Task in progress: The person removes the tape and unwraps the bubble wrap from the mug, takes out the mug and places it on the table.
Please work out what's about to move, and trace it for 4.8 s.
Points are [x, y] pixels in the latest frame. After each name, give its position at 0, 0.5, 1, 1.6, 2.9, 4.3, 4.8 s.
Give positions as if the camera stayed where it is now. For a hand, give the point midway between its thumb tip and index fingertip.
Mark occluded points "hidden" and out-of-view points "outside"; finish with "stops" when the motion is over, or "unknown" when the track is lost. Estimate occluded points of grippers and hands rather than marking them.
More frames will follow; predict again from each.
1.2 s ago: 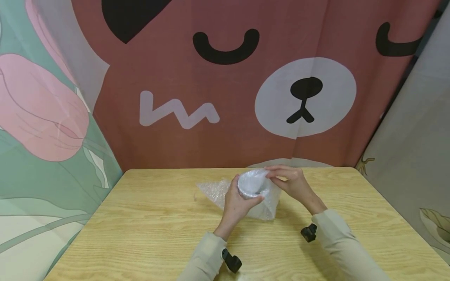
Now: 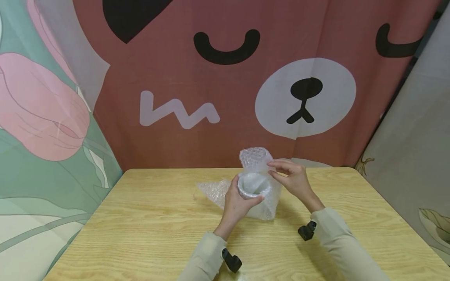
bubble wrap sheet: [255, 189] [255, 187] [255, 186] [255, 186] [256, 181] stops
right hand: [272, 170] [272, 168] [272, 166] [272, 166] [272, 164] [274, 163] [279, 161]

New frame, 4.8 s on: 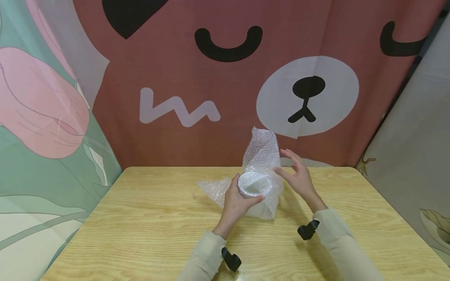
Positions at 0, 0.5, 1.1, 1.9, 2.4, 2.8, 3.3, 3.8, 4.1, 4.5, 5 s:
right hand: [280, 161] [277, 175] [274, 182] [269, 193] [269, 195] [270, 195] [273, 193] [278, 190] [277, 191] [271, 189] [270, 186]

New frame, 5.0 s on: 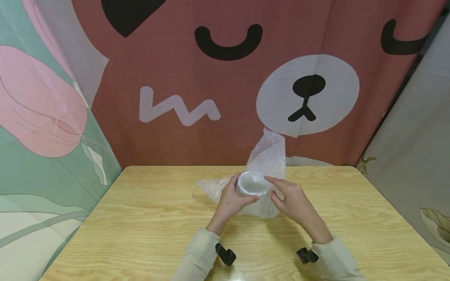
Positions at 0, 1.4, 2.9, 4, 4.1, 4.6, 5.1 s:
bubble wrap sheet: [259, 178] [263, 181] [270, 183] [276, 183] stops
right hand: [271, 185] [280, 181] [299, 177] [310, 177] [313, 178] [322, 181] [327, 186]

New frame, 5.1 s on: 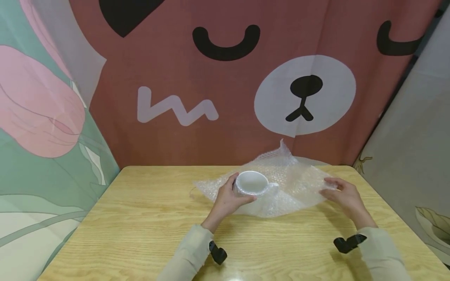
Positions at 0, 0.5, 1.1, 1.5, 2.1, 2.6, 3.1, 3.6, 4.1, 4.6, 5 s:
bubble wrap sheet: [275, 185] [275, 187] [275, 188] [275, 188] [274, 191] [274, 191] [274, 191] [270, 194] stops
left hand: [248, 185] [249, 185] [248, 185] [244, 180] [237, 173] [238, 176] [239, 175] [239, 176] [240, 180] stops
right hand: [324, 185] [327, 194] [326, 199] [327, 193] [322, 174] [291, 177] [278, 181] [271, 184] [270, 188] stops

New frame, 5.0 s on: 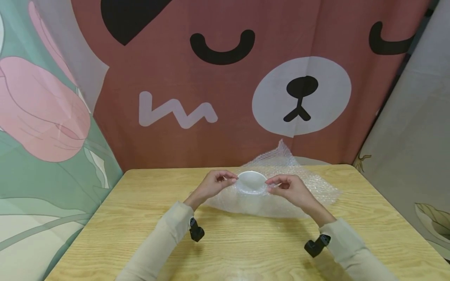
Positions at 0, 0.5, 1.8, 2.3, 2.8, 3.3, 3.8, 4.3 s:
left hand: [238, 181] [237, 178] [240, 178] [237, 175] [235, 174] [234, 183] [231, 190] [228, 203]
right hand: [269, 188] [273, 187] [266, 184] [268, 181] [269, 179] [268, 187] [270, 193] [268, 206]

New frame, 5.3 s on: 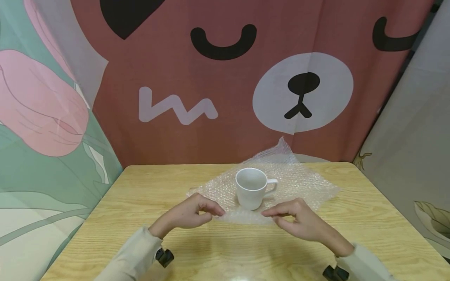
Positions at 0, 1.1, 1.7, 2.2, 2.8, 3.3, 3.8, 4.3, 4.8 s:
bubble wrap sheet: [266, 193] [262, 206] stops
left hand: [220, 217] [230, 232] [231, 240] [231, 245] [234, 239] stops
right hand: [270, 218] [267, 231] [268, 237] [268, 236] [272, 195] [279, 176] [277, 176] [273, 181] [271, 184]

